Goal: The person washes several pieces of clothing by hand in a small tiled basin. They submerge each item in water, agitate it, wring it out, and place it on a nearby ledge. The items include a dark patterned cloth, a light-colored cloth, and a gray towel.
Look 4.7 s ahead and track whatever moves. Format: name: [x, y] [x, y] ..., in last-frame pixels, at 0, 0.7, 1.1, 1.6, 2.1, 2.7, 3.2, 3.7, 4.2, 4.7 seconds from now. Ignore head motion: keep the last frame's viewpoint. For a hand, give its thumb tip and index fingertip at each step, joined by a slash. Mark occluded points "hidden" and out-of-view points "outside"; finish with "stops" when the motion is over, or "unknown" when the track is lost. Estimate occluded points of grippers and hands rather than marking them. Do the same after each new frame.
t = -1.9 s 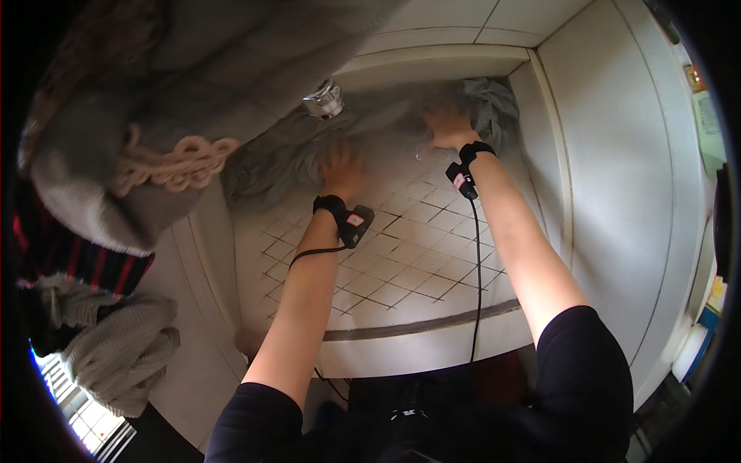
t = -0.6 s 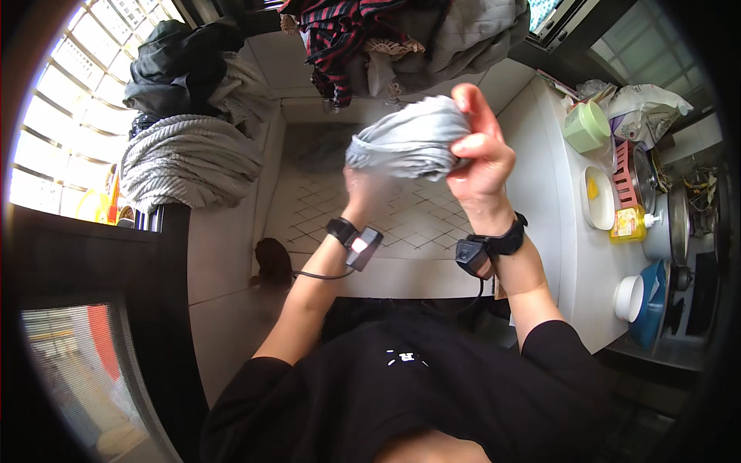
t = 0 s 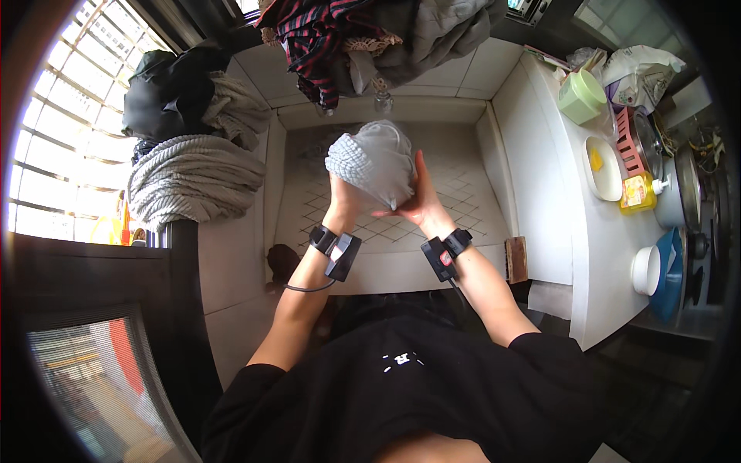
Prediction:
light gray textured garment: [373, 164] [381, 167] [370, 167] [384, 163] [392, 161] [393, 198] [385, 178] [379, 192] [287, 159] [185, 160]
left hand: [345, 147]/[358, 141] [354, 163]/[363, 142] [327, 154]/[368, 119] [340, 137]/[370, 131] [354, 133]/[379, 133] [398, 184]/[401, 181] [337, 160]/[342, 161] [373, 231]/[345, 164] [283, 158]/[256, 137] [121, 126]/[82, 180]
right hand: [422, 151]/[384, 157] [418, 166]/[386, 169] [396, 171]/[368, 174] [424, 159]/[401, 154] [409, 154]/[409, 135] [397, 194]/[391, 180] [413, 190]/[411, 185] [373, 194]/[365, 173] [380, 169]/[367, 127] [409, 200]/[401, 201]

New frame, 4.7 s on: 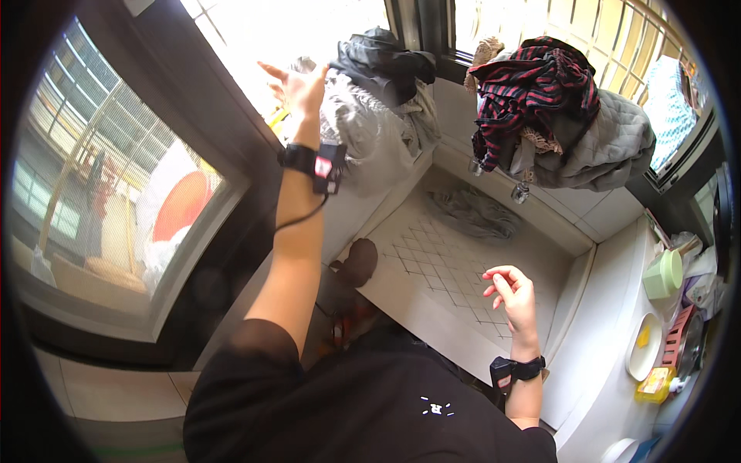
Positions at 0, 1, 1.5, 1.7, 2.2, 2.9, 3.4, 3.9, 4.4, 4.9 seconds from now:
light gray textured garment: [353, 125] [356, 141] stops
gray waffle-textured cloth: [472, 213] [472, 213] [477, 216] [482, 225] [538, 255] [513, 226] [503, 223] [529, 263] [518, 240] [527, 245]
left hand: [328, 60]/[266, 67] [450, 258]/[452, 246] [431, 274]/[432, 269] [438, 273]/[439, 267] [455, 283]/[458, 277] [474, 253]/[471, 264] [475, 258]/[479, 262] [505, 262]/[508, 263] [471, 274]/[472, 278] [473, 278]/[478, 260]
right hand: [497, 275]/[490, 273] [474, 253]/[476, 248] [451, 246]/[453, 230] [489, 278]/[485, 274] [508, 277]/[523, 271] [506, 256]/[499, 259] [477, 245]/[476, 259] [548, 271]/[554, 277] [518, 276]/[529, 267] [522, 283]/[523, 268]

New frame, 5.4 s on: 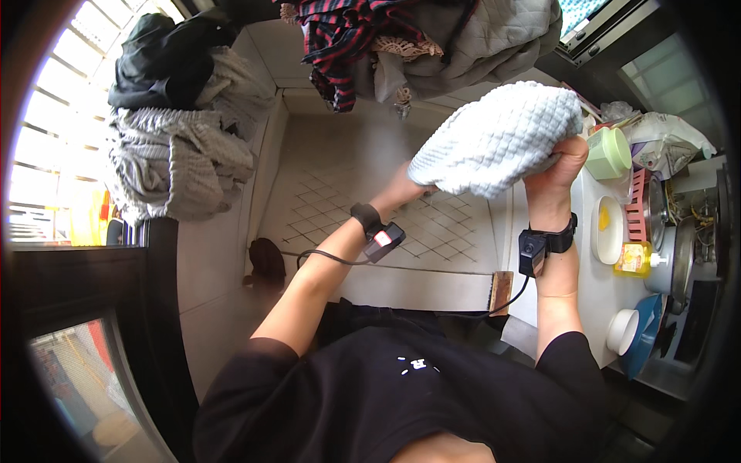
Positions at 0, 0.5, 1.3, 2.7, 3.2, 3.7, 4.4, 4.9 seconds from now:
gray waffle-textured cloth: [496, 139] [402, 184] [381, 224] [353, 205] [348, 191] [367, 187] [357, 245] [318, 236]
left hand: [441, 190]/[438, 163] [386, 169]/[386, 153] [361, 193]/[388, 185] [336, 160]/[338, 157] [329, 159]/[322, 147] [360, 150]/[373, 156] [379, 216]/[386, 210] [295, 205]/[300, 196]
right hand: [542, 149]/[543, 93] [437, 216]/[442, 187] [413, 228]/[395, 213] [386, 207]/[375, 203] [389, 194]/[380, 188] [383, 193]/[380, 183] [361, 260]/[365, 252] [336, 268]/[334, 241]

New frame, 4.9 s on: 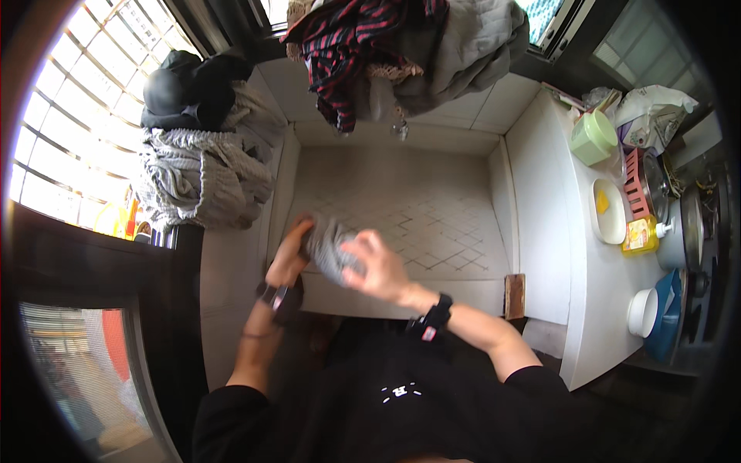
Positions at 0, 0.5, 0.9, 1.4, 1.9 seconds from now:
gray waffle-textured cloth: [332, 248] [354, 296] [403, 240] [386, 212] [372, 216]
left hand: [311, 223]/[315, 215] [347, 302]/[347, 284] [385, 244]/[384, 228] [366, 197]/[359, 184] [355, 164]/[377, 177]
right hand: [349, 274]/[346, 249] [386, 317]/[367, 309] [422, 265]/[411, 243] [421, 212]/[408, 209] [381, 249]/[370, 235]

